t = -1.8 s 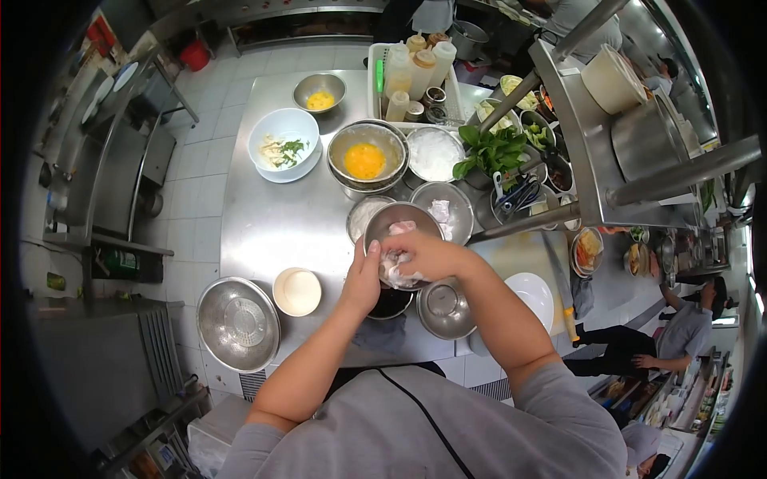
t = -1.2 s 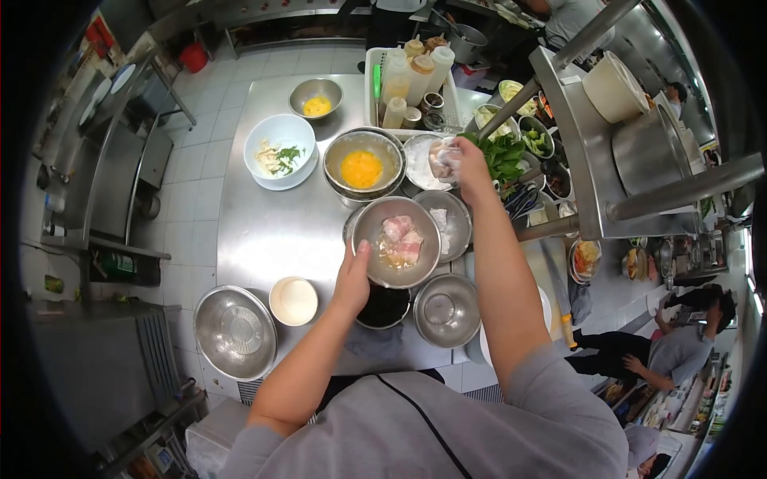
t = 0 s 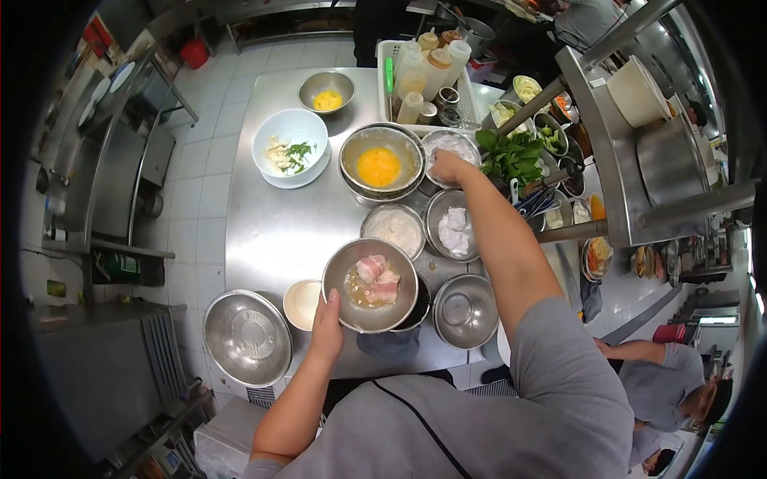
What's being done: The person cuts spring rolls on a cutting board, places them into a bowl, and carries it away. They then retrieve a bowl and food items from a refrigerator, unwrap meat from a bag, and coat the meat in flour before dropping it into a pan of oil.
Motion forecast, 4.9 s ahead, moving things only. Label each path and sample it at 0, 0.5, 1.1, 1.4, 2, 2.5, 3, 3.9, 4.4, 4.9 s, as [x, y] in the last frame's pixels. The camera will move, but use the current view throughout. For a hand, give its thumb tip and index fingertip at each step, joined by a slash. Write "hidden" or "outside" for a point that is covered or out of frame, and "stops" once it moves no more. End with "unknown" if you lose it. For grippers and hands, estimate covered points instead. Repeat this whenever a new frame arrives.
steel mixing bowl with marinade residue: [370, 285] [368, 287] [369, 280] [383, 268] [422, 244] [422, 234] [433, 225] [346, 317] [319, 351] [333, 384]
handful of raw meat pieces: [441, 162] [442, 160] [447, 153] [459, 218] [460, 227] stops
handful of raw pink meat pieces: [378, 278] [378, 278] [378, 278] [378, 278] [430, 270] [447, 250] [485, 151] [442, 160] stops
left hand: [332, 289]/[341, 277] [330, 290]/[340, 279] [332, 283]/[341, 273] [348, 266]/[355, 253] [391, 239]/[385, 226] [392, 229]/[390, 217] [400, 222]/[397, 209] [304, 325]/[312, 306] [287, 366]/[290, 346] [313, 398]/[315, 386]
right hand: [431, 168]/[434, 159] [439, 169]/[434, 159] [458, 163]/[449, 144] [467, 222]/[464, 200] [414, 262]/[398, 247] [428, 237]/[409, 226] [478, 139]/[468, 128] [433, 168]/[435, 154] [436, 168]/[433, 154] [439, 164]/[434, 148]

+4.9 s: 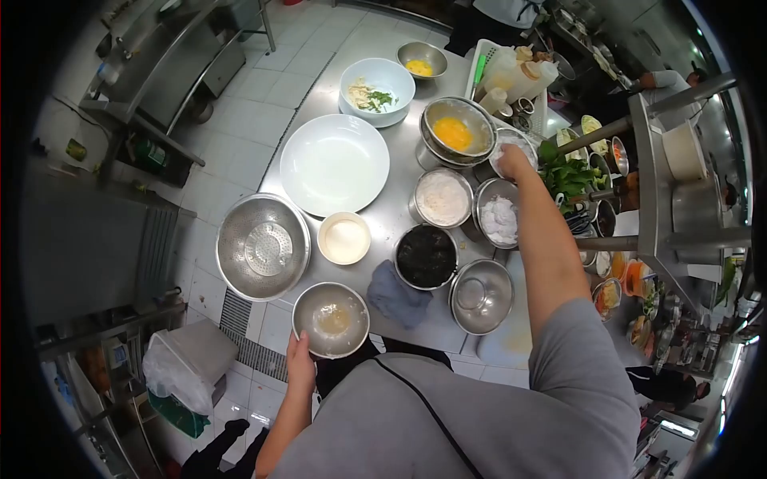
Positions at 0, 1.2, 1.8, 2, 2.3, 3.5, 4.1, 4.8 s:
steel mixing bowl with marinade residue: [331, 320] [332, 300] [332, 300] [332, 300] [335, 305] [106, 172] [155, 61] outside
shallow flour-dusted steel bowl: [497, 213] [497, 209] [482, 264] [471, 280] [458, 269] [296, 126] [323, 54] [355, 6]
handful of raw pink meat pieces: [508, 153] [516, 205] hidden hidden hidden hidden hidden hidden
left hand: [303, 328]/[309, 318] [493, 198]/[482, 198] [452, 277]/[435, 284] [389, 317]/[369, 315] [309, 321]/[303, 325] [102, 191]/[105, 192] [147, 77]/[148, 78] [206, 0]/[206, 1]
right hand: [500, 159]/[499, 145] [520, 208]/[523, 197] [521, 265]/[522, 244] [497, 290]/[492, 270] [476, 299]/[475, 284] [269, 120]/[287, 114] [310, 33]/[314, 34] outside

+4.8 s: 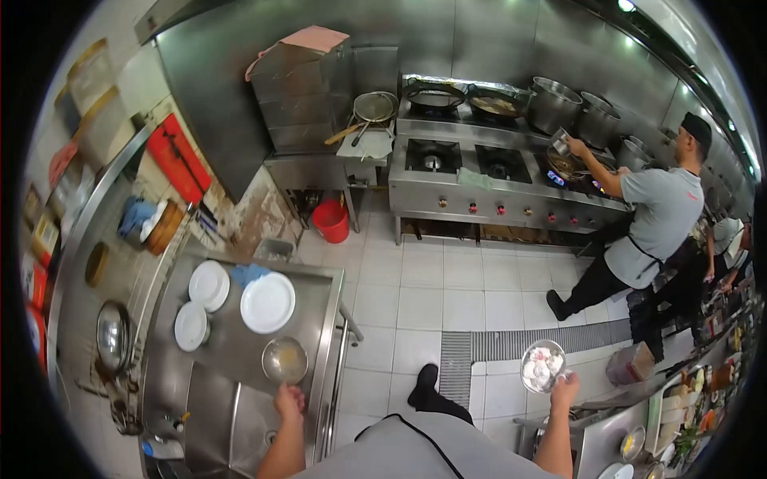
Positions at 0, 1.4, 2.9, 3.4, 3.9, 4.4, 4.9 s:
shallow flour-dusted steel bowl: [543, 366] [502, 179] [472, 142] [493, 146] [498, 141] [501, 137] [501, 130]
long-handled wire mesh skimmer: [375, 107] [385, 83] [368, 96] [519, 93] [510, 105] [503, 104] [504, 109]
left hand: [288, 381]/[292, 385] [400, 112]/[402, 118] [369, 144]/[368, 153] [484, 102]/[478, 110] [489, 111]/[482, 114] [485, 110]/[478, 113] [486, 116]/[484, 119]
right hand: [561, 374]/[565, 369] [514, 177]/[520, 177] [488, 140]/[489, 140] [508, 147]/[510, 147] [512, 143]/[514, 142] [515, 139]/[517, 140] [516, 130]/[518, 132]

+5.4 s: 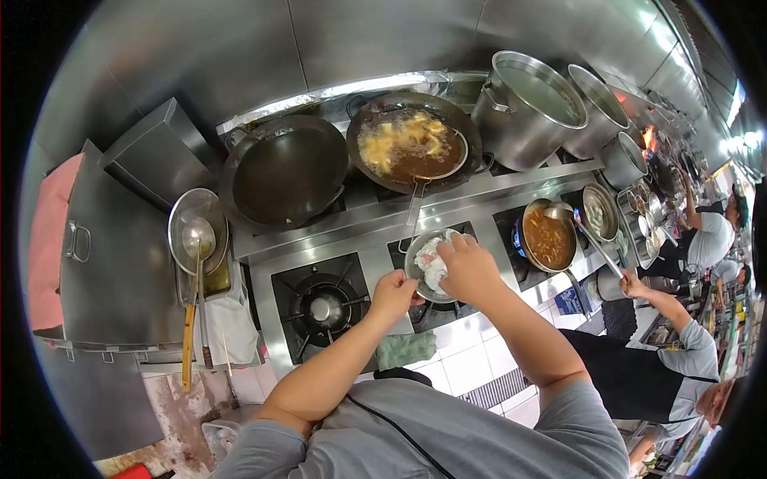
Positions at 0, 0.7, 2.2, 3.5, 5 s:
shallow flour-dusted steel bowl: [436, 266] [448, 246] [443, 254] [431, 252] [431, 243]
flour-coated meat piece: hidden hidden [438, 253] [437, 143] hidden
left hand: [414, 277]/[417, 282] [427, 257]/[423, 267] [421, 266]/[417, 274] [407, 262]/[402, 271] [408, 252]/[405, 261]
right hand: [448, 270]/[445, 246] [453, 258]/[449, 234] [442, 272]/[436, 250] [446, 141]/[440, 131] [430, 257]/[421, 239]

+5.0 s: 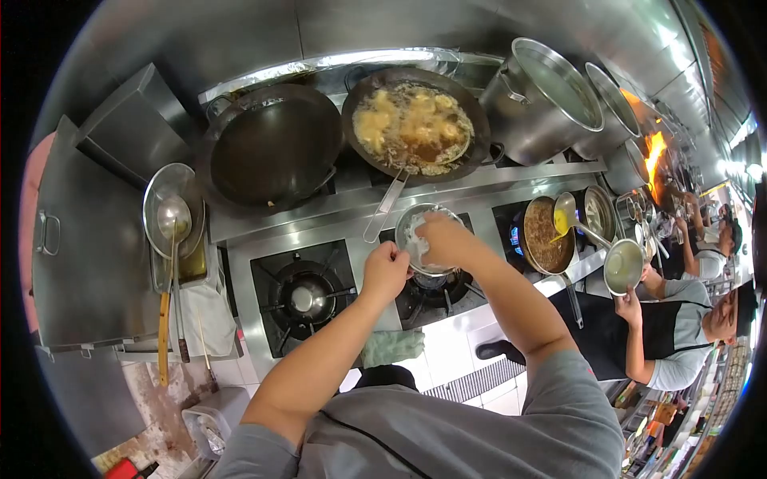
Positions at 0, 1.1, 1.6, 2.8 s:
shallow flour-dusted steel bowl: [430, 239] [438, 249] [386, 272] outside
flour-coated meat piece: [421, 234] [452, 106] hidden hidden
left hand: [405, 248]/[400, 257] [410, 261]/[402, 270] [360, 292]/[357, 298] outside
right hand: [428, 255]/[419, 234] [446, 105]/[455, 97] [449, 86]/[447, 78] outside

